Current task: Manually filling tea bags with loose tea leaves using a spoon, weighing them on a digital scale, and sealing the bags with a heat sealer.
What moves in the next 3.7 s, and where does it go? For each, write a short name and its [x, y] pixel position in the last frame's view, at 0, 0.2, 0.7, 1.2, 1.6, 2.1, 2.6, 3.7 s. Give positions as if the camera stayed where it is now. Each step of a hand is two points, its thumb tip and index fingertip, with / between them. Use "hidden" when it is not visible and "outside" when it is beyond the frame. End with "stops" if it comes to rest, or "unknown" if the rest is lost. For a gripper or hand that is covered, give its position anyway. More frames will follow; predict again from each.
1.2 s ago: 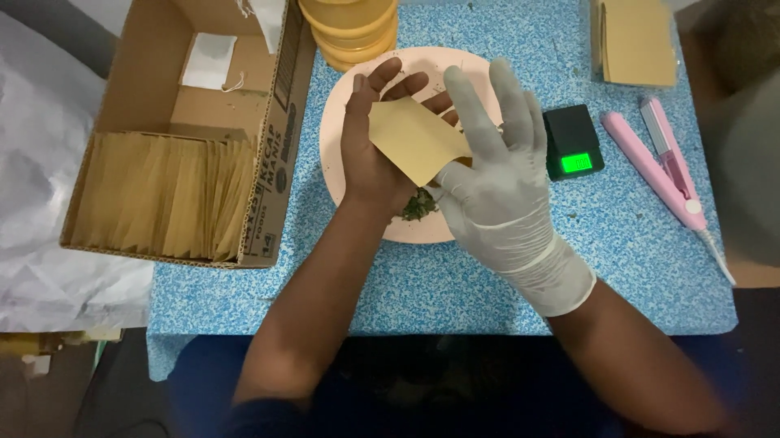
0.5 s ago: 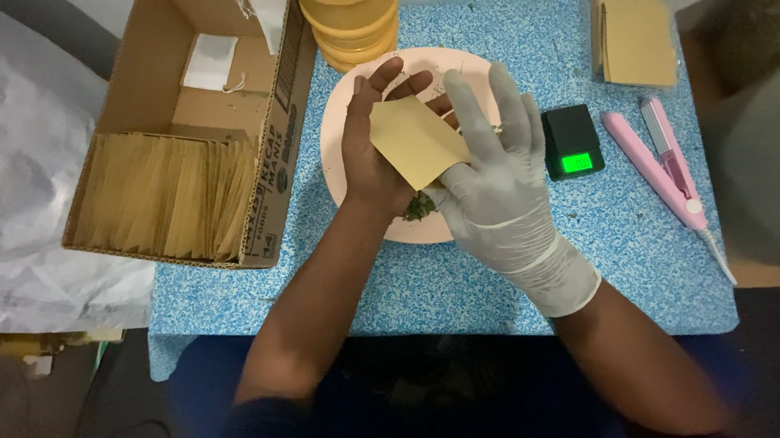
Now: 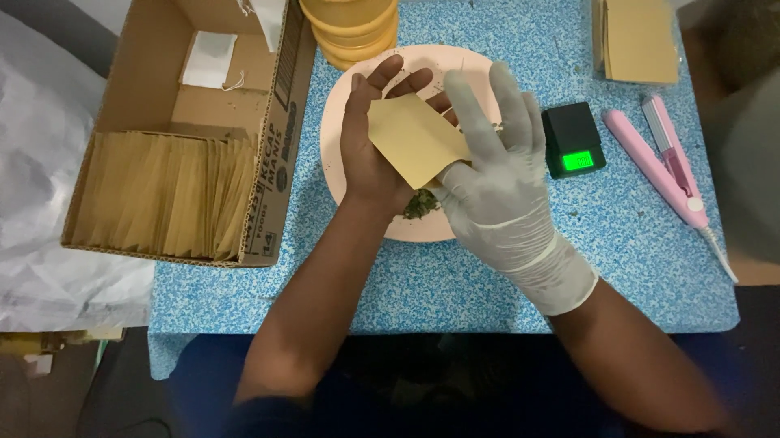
brown kraft paper pouch: [416, 139] [417, 137] [399, 129] [424, 117] [476, 87] [470, 148] [470, 151] [452, 170]
pink heat sealer: [664, 165] [664, 165] [664, 165] [664, 165] [664, 165] [664, 165] [664, 165] [650, 153]
left hand: [361, 79]/[398, 64] [356, 80]/[394, 65] [331, 78]/[372, 57] [387, 108]/[371, 49] [438, 111]/[401, 47] [469, 145]/[461, 134] [465, 129]/[461, 140] [447, 149]/[430, 163]
right hand: [422, 156]/[453, 172] [410, 164]/[445, 161] [455, 162]/[457, 138] [470, 124]/[511, 52] [513, 86]/[570, 6] [489, 118]/[504, 46] [498, 120]/[528, 59] [631, 163]/[660, 126]

